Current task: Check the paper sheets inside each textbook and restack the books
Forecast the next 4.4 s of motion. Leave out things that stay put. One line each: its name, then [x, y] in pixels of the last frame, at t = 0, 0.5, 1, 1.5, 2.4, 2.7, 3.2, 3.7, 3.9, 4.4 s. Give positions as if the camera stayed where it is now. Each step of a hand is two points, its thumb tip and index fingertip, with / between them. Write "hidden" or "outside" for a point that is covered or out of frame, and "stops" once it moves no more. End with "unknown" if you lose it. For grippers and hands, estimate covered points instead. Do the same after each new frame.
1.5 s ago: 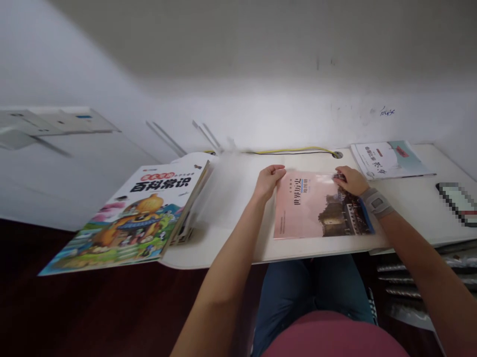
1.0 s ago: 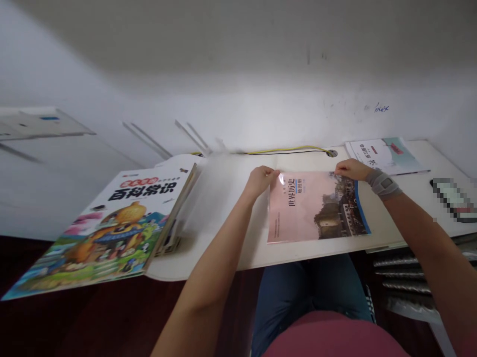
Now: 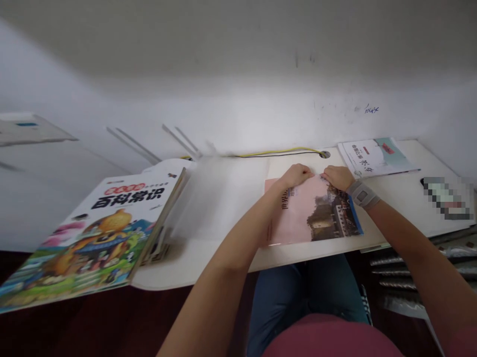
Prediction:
pink history textbook: [313, 209] [312, 209] [312, 209] [313, 210] [313, 214] [299, 194] [378, 153] [377, 155] stops
left hand: [313, 175]/[308, 179] [286, 175]/[281, 179] [285, 173]/[278, 179] [282, 185]/[273, 191] [278, 226]/[278, 217] [262, 214]/[259, 201] [357, 161]/[353, 153] [349, 161]/[348, 151] [320, 176]/[323, 169] [255, 216]/[243, 206]
right hand: [321, 175]/[326, 176] [327, 173]/[334, 176] [328, 191]/[334, 178] [330, 192]/[335, 179] [330, 193]/[332, 180] [357, 195]/[351, 186] [362, 205]/[357, 198] [363, 206]/[358, 198] [363, 206]/[359, 198] [360, 211]/[356, 204]

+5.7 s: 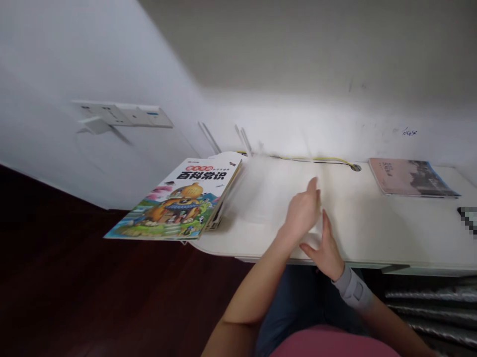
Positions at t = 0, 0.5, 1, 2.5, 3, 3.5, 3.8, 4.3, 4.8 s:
cartoon-cover encyclopedia workbook: [183, 199] [183, 199] [183, 199] hidden [181, 205] [277, 197] [328, 193] [325, 206] [306, 206]
clear plastic book cover: [291, 193] [335, 204] [325, 208] [309, 209] [306, 210] [305, 208] [304, 207] [297, 204] [290, 204]
left hand: [320, 193]/[317, 182] [277, 204]/[276, 196] [274, 214]/[268, 204] unknown
right hand: [305, 241]/[325, 212] [412, 233]/[411, 222] [399, 252]/[390, 245] [330, 252]/[328, 234] [330, 253]/[328, 235] [331, 251]/[329, 233] [332, 250]/[329, 234] [332, 250]/[330, 239] [330, 249]/[328, 233]

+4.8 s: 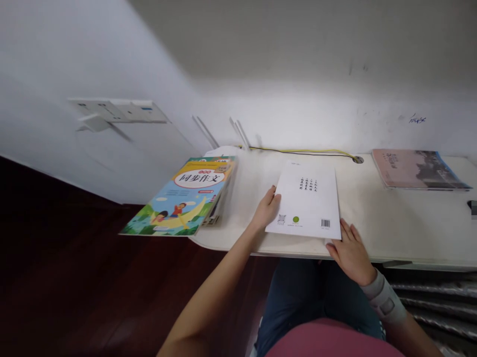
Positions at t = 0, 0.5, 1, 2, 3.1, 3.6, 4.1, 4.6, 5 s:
cartoon-cover encyclopedia workbook: [306, 199] [291, 199] [294, 196] [304, 198] [310, 201] stops
clear plastic book cover: [287, 198] [285, 200] [286, 200] [301, 200] stops
left hand: [279, 195]/[282, 188] [263, 201]/[266, 195] [268, 204]/[260, 197] [357, 238]/[352, 217] [356, 237]/[355, 212] [314, 231]/[329, 215] [343, 247]/[348, 226] [366, 237]/[352, 214] [365, 233]/[352, 213]
right hand: [329, 244]/[328, 228] [333, 247]/[327, 231] [318, 244]/[318, 226] [351, 242]/[353, 221] [373, 242]/[380, 217] [366, 243]/[374, 220] [368, 242]/[375, 219] [367, 244]/[373, 221] [367, 245]/[372, 222]

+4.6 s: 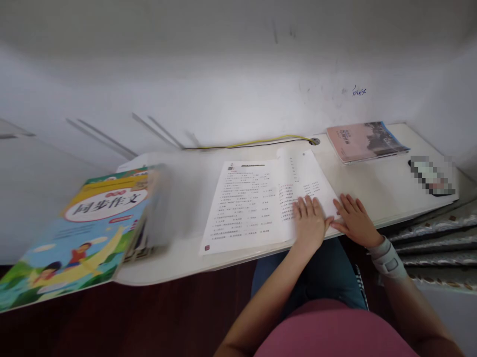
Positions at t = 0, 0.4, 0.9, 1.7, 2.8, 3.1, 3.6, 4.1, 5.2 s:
cartoon-cover encyclopedia workbook: [271, 198] [272, 198] [271, 199] [270, 200] [273, 203] [277, 202] [276, 203] [276, 201] [279, 205]
left hand: [330, 218]/[314, 199] [328, 215]/[315, 198] [324, 229]/[316, 202] [275, 223]/[277, 207] [310, 229]/[319, 220] [313, 229]/[319, 222] [311, 228]/[318, 218] [321, 225]/[319, 210] [316, 170]/[318, 161]
right hand: [331, 225]/[334, 201] [332, 225]/[334, 202] [323, 240]/[323, 217] [324, 237]/[325, 209] [330, 222]/[332, 199] [326, 211]/[327, 195] [318, 165]/[317, 161] [318, 165]/[316, 162] [318, 164]/[316, 157]

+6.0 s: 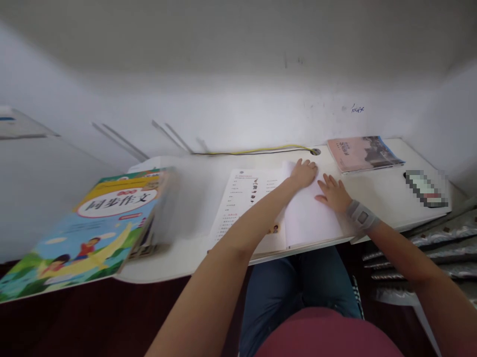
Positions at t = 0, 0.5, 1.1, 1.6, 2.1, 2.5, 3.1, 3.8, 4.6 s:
cartoon-cover encyclopedia workbook: [282, 210] [280, 206] [282, 207] [289, 204] [284, 204] [289, 207] [288, 209] [281, 210] [329, 187]
clear plastic book cover: [268, 211] [267, 206] [269, 208] [269, 207] [261, 209] [261, 209] [219, 208] [200, 206] [276, 164]
left hand: [314, 174]/[316, 171] [326, 227]/[321, 210] [333, 225]/[330, 204] [338, 229]/[335, 201] [238, 215]/[227, 203] [234, 218]/[220, 205] [220, 217]/[217, 218] [197, 221]/[196, 225] [270, 146]/[275, 155]
right hand: [317, 194]/[319, 180] [327, 205]/[327, 189] [329, 214]/[332, 195] [331, 213]/[332, 196] [289, 233]/[285, 215] [281, 232]/[282, 208] [284, 232]/[286, 206] [280, 234]/[285, 207] [359, 156]/[326, 167]

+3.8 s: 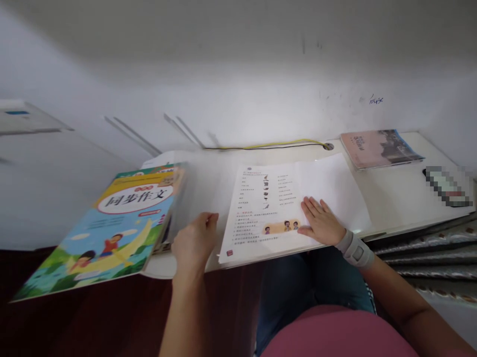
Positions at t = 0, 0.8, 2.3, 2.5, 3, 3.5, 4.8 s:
cartoon-cover encyclopedia workbook: [297, 207] [350, 185] [334, 200] [335, 200] [335, 201] [337, 200] [317, 205]
clear plastic book cover: [220, 203] [307, 163] [274, 203] [274, 203] [273, 204] [272, 205] [236, 210]
left hand: [215, 217]/[213, 221] [299, 142]/[300, 152] [313, 219]/[301, 202] [313, 220]/[302, 202] [313, 220]/[303, 201] [316, 220]/[305, 202] [276, 222]/[268, 204]
right hand: [297, 231]/[300, 204] [385, 152]/[347, 163] [363, 196]/[358, 189] [363, 196]/[358, 189] [363, 194]/[356, 192] [368, 193]/[357, 188] [277, 222]/[273, 209]

